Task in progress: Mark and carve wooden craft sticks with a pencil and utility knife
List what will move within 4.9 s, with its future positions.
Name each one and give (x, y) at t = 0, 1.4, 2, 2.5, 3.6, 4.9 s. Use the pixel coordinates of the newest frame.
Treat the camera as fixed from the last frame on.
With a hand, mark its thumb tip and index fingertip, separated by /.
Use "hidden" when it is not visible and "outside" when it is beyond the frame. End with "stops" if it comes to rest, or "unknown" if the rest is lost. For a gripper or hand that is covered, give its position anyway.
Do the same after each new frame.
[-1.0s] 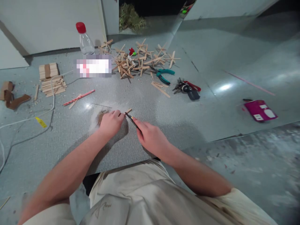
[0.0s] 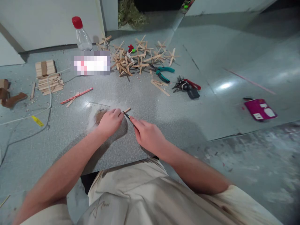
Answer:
yellow and black utility knife: (132, 122) (131, 121) (132, 121) (132, 122) (145, 114) (147, 114)
wooden craft stick: (125, 112) (125, 111) (126, 112) (126, 112) (132, 122) (126, 121)
left hand: (119, 117)/(119, 119) (119, 114)/(120, 118) (120, 115)/(120, 120) (122, 114)/(120, 119) (130, 122)/(130, 123) (123, 121)/(124, 123)
right hand: (136, 128)/(129, 118) (134, 128)/(128, 118) (136, 129)/(130, 118) (136, 128)/(131, 118) (141, 119)/(145, 112) (143, 121)/(146, 112)

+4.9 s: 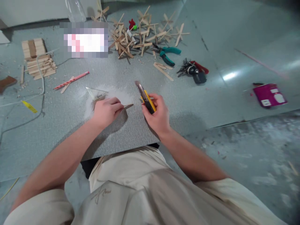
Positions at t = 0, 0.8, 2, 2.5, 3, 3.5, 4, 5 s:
yellow and black utility knife: (147, 99) (138, 119) (137, 120) (137, 119) (140, 117) (138, 118) (137, 117) (135, 117)
right hand: (143, 107)/(147, 97) (142, 126)/(136, 116) (141, 128)/(135, 117) (142, 129)/(136, 117) (144, 126)/(138, 114) (143, 126)/(136, 115) (142, 126)/(136, 114) (140, 126)/(134, 115)

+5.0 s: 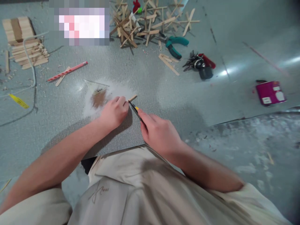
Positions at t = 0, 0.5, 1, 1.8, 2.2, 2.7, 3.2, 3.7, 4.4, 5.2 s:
yellow and black utility knife: (138, 113) (139, 112) (140, 113) (139, 111) (140, 113) (139, 111) (139, 112) (138, 109) (146, 110) (154, 96)
wooden craft stick: (129, 101) (130, 100) (130, 100) (130, 99) (130, 100) (130, 99) (130, 99) (130, 98) (129, 99) (127, 92)
left hand: (122, 106)/(124, 110) (122, 104)/(123, 110) (121, 104)/(122, 109) (122, 104)/(122, 109) (121, 104)/(121, 109) (121, 103)/(122, 109) (121, 103)/(122, 107) (121, 103)/(123, 108) (121, 101)/(121, 107) (120, 96)/(122, 93)
right hand: (143, 123)/(136, 111) (142, 122)/(135, 111) (141, 120)/(134, 109) (139, 120)/(134, 110) (140, 122)/(135, 112) (140, 119)/(134, 109) (139, 121)/(135, 110) (141, 119)/(134, 110) (144, 117)/(139, 106) (156, 100)/(153, 97)

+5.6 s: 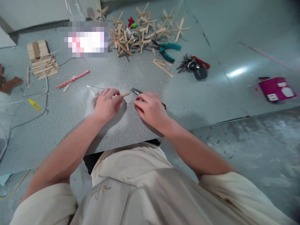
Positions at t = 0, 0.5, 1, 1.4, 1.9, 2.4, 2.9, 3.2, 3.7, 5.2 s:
yellow and black utility knife: (141, 94) (149, 101) stops
wooden craft stick: (121, 96) (125, 95) (121, 96) (119, 97) (117, 98) (118, 97) (118, 97) (118, 97) (118, 97) (116, 93)
left hand: (121, 100)/(123, 101) (122, 101)/(123, 103) (117, 99)/(119, 99) (116, 98)/(118, 97) (112, 96)/(114, 95) (121, 109)/(125, 109) (130, 122)/(130, 121) (129, 117)/(128, 118) (62, 87)/(63, 87) (110, 96)/(111, 95)
right hand: (136, 104)/(134, 107) (134, 103)/(131, 107) (134, 123)/(132, 125) (130, 123)/(129, 125) (147, 87)/(144, 88) (163, 83)/(158, 85) (142, 135)/(137, 133) (143, 132)/(140, 132) (162, 71)/(157, 73) (151, 88)/(148, 86)

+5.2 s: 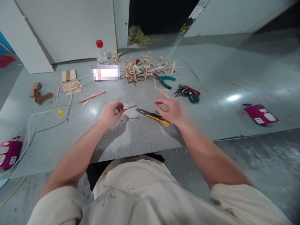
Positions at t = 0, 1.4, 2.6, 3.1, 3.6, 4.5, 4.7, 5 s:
yellow and black utility knife: (153, 116) (153, 116) (153, 116) (153, 116) (147, 112) (136, 107) stops
wooden craft stick: (128, 108) (131, 107) (132, 105) (126, 101) (121, 102) (124, 102) stops
left hand: (122, 110)/(123, 110) (125, 114)/(128, 115) (126, 112)/(128, 112) (124, 106)/(124, 105) (120, 107)/(119, 108) (121, 107)/(121, 110) stops
right hand: (156, 107)/(153, 105) (131, 111)/(132, 103) (130, 110)/(133, 103) (156, 96)/(152, 93) (149, 118)/(151, 116) (137, 116)/(135, 107) stops

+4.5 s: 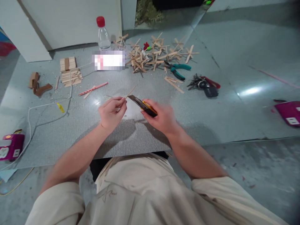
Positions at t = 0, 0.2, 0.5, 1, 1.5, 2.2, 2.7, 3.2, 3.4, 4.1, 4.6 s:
yellow and black utility knife: (144, 106) (144, 106) (145, 106) (148, 107) (145, 110) (148, 112) (149, 113) (153, 115) (154, 114) (153, 113) (150, 110)
wooden craft stick: (128, 96) (128, 95) (128, 94) (131, 100) (136, 104) (135, 107) (135, 108) (136, 111) (136, 109) (136, 110) (134, 104)
left hand: (125, 102)/(125, 105) (125, 102)/(124, 106) (125, 103)/(125, 106) (126, 107)/(128, 109) (130, 110)/(130, 112) (128, 109)/(128, 113) (129, 110)/(128, 114) (129, 111)/(128, 115) (128, 110)/(128, 114) (129, 111)/(129, 115) (130, 108)/(130, 107)
right hand: (142, 112)/(140, 102) (141, 113)/(139, 101) (141, 113)/(139, 102) (145, 112)/(144, 103) (145, 113)/(143, 105) (146, 114)/(144, 107) (147, 113)/(144, 109) (146, 115)/(143, 111) (147, 114)/(143, 110) (147, 113)/(144, 108) (146, 113)/(143, 106)

